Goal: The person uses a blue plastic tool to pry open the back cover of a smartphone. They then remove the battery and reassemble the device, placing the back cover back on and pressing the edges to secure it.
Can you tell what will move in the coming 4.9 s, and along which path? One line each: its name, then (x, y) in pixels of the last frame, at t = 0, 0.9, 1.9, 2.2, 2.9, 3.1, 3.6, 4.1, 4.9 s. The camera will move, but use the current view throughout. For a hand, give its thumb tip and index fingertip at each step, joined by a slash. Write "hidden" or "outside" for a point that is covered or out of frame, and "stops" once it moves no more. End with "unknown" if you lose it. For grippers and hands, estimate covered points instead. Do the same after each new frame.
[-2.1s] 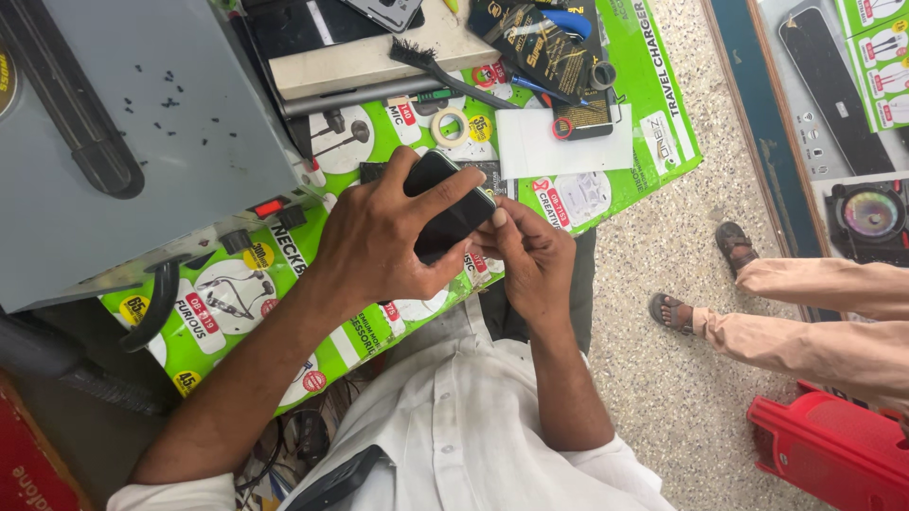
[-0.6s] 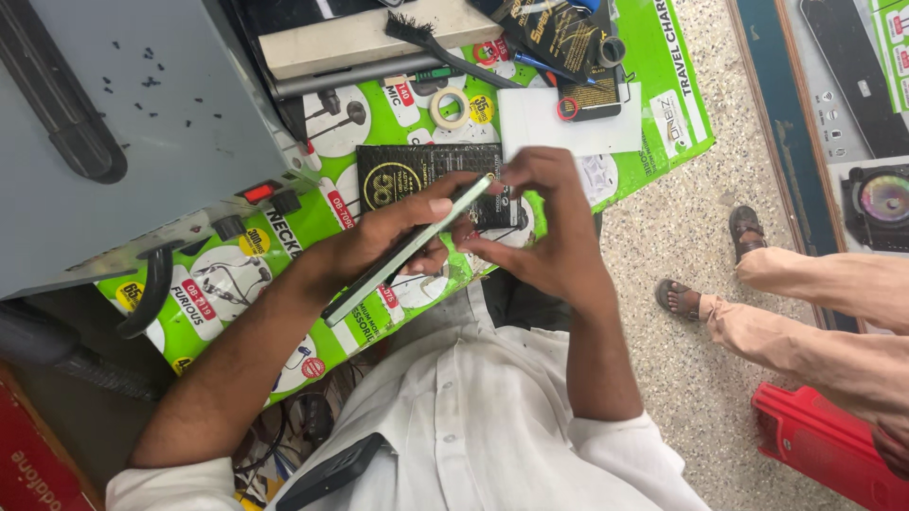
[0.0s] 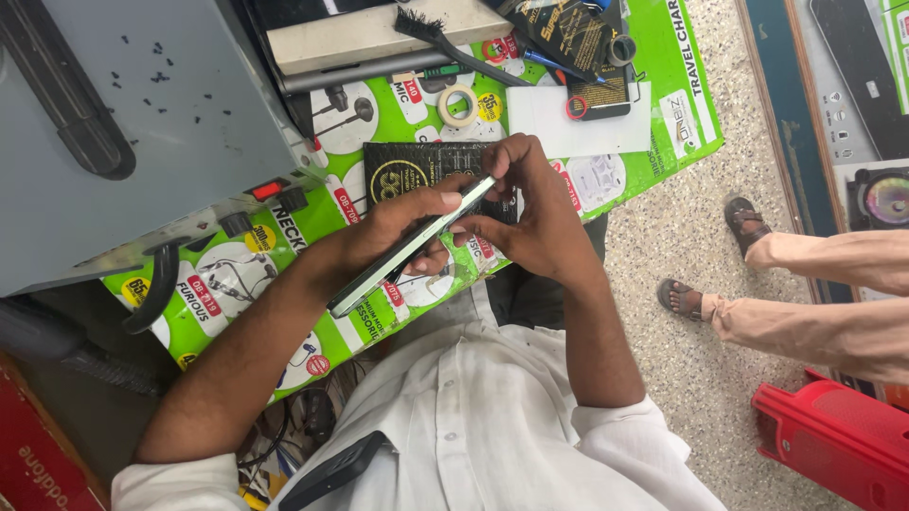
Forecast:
realme smartphone: (409, 247) (418, 251) (414, 205) (417, 210) (415, 220) (418, 223) (432, 217) (407, 198) (406, 196)
phone rear housing frame: (415, 248) (426, 262) (413, 204) (416, 209) (416, 221) (420, 225) (440, 226) (407, 197) (408, 193)
left hand: (454, 198)/(495, 197) (458, 202)/(482, 202) (367, 107)/(448, 110) (378, 112)/(460, 116) (407, 145)/(475, 139) (418, 158)/(480, 145) (429, 194)/(483, 157) (350, 109)/(431, 104) (340, 116)/(387, 99)
right hand: (457, 228)/(493, 173) (469, 218)/(502, 185) (473, 192)/(496, 131) (445, 208)/(474, 124) (444, 215)/(486, 147) (448, 218)/(487, 151) (461, 222)/(500, 167) (455, 205)/(488, 143) (448, 221)/(447, 203)

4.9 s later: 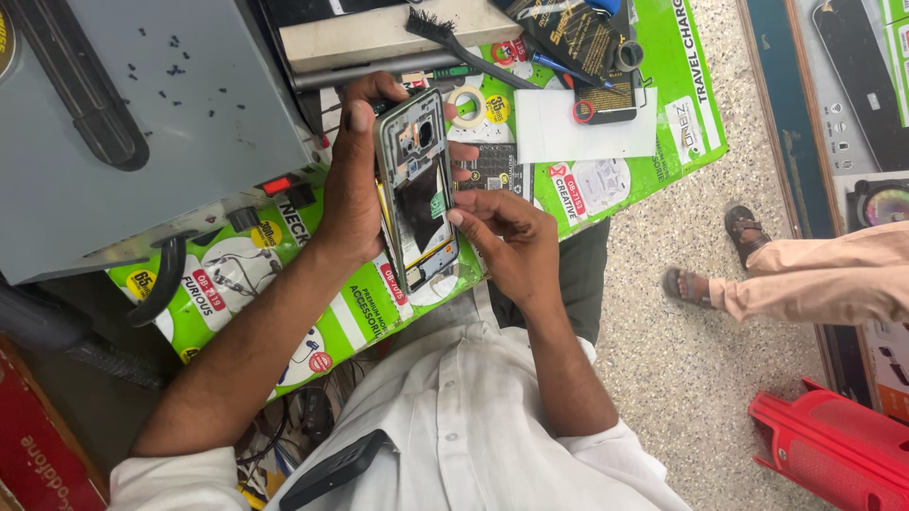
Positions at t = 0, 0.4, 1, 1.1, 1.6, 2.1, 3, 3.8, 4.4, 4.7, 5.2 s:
realme smartphone: (416, 193) (411, 199) (398, 186) (396, 186) (402, 192) (424, 215) (426, 216) (409, 205) (422, 187) (419, 171) (390, 152)
phone rear housing frame: (420, 190) (428, 192) (589, 155) (619, 147) (549, 107) (537, 115) stops
left hand: (356, 111)/(401, 96) (377, 134)/(404, 104) (301, 110)/(382, 100) (294, 109)/(382, 102) (299, 108)/(398, 105) (369, 114)/(455, 123) (372, 112)/(454, 121) (320, 105)/(412, 96) (338, 107)/(453, 105) (342, 108)/(455, 117) (305, 119)/(422, 106)
right hand: (455, 220)/(455, 202) (452, 210)/(457, 203) (526, 174)/(533, 162) (558, 162)/(566, 149) (596, 129)/(608, 100) (483, 201)/(481, 189) (462, 205)/(465, 179) (488, 238)/(467, 226) (484, 259)/(473, 239) (499, 241)/(474, 224) (489, 246)/(483, 227)

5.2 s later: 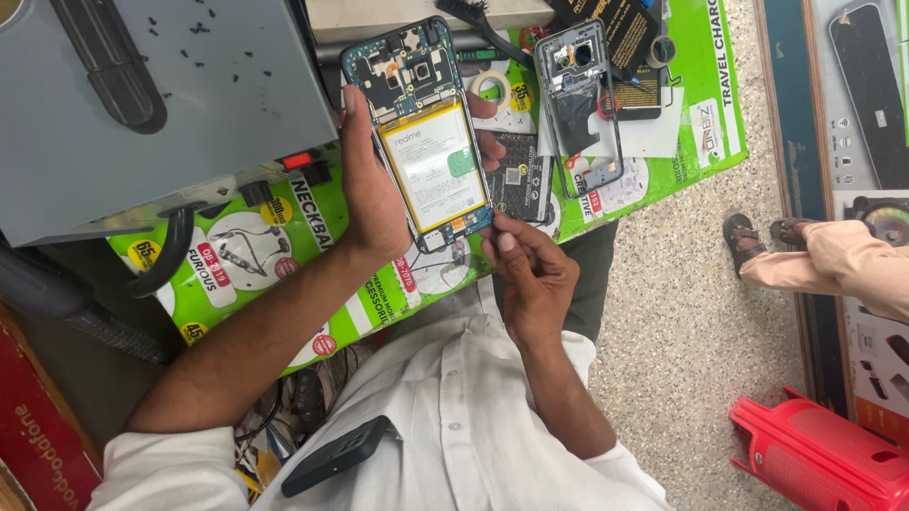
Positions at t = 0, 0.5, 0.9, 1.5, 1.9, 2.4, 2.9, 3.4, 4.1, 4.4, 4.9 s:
left hand: (340, 92)/(461, 89) (338, 106)/(462, 98) (338, 110)/(465, 104) (341, 100)/(460, 92) (337, 112)/(469, 118) (337, 135)/(470, 122) (337, 126)/(460, 112) (339, 126)/(466, 109) stops
right hand: (507, 240)/(503, 220) (500, 241)/(500, 213) (494, 246)/(501, 217) (522, 239)/(498, 225) (523, 240)/(502, 229) (523, 229)/(505, 219) (494, 241)/(491, 224) (492, 243)/(489, 226) (492, 240)/(488, 224) (490, 241)/(484, 226) (498, 240)/(492, 225)

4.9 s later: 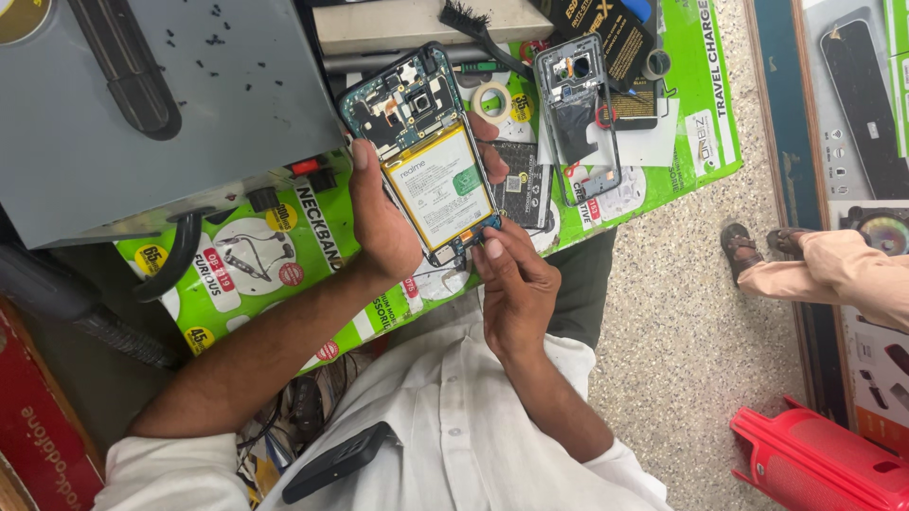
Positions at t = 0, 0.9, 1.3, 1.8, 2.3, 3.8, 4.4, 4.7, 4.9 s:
realme smartphone: (422, 155) (471, 187) (488, 212) (486, 215) (492, 224) (449, 223) (436, 226) (429, 230) (429, 230)
left hand: (346, 142)/(467, 129) (432, 153)/(512, 176) (474, 178)/(524, 200) (459, 174)/(521, 215) (474, 190)/(531, 204) (487, 174)/(468, 134) (484, 169)/(459, 164) stops
right hand: (497, 248)/(491, 233) (528, 220)/(548, 204) (525, 205)/(535, 192) (519, 206)/(532, 198) (531, 209)/(538, 183) (485, 286)/(467, 227) (478, 244)/(469, 231) (470, 241)/(463, 233) (469, 243)/(463, 237)

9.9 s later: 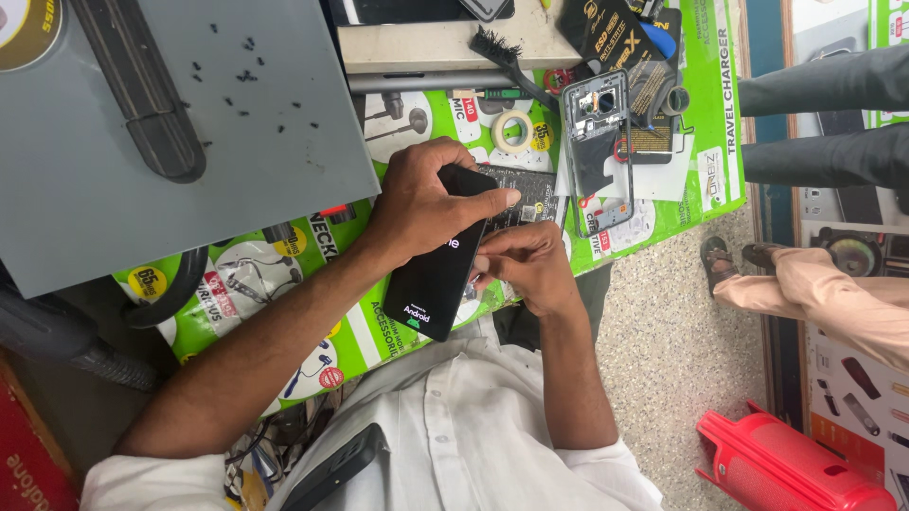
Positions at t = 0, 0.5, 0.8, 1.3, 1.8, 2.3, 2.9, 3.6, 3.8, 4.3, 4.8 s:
realme smartphone: (440, 254) (487, 208) (515, 177) (506, 176) (503, 175) (503, 178) stops
left hand: (510, 201)/(477, 187) (450, 119)/(480, 121) (474, 156)/(510, 177) (463, 153)/(500, 170) (460, 152)/(494, 168) (457, 151)/(487, 170) (457, 148)/(483, 176) (456, 151)/(491, 168) stops
right hand: (480, 261)/(476, 254) (520, 223)/(510, 207) (542, 210)/(528, 186) (542, 211)/(522, 172) (538, 211)/(517, 176) (539, 212)/(518, 175) (539, 212)/(521, 175) (538, 215)/(516, 178) stops

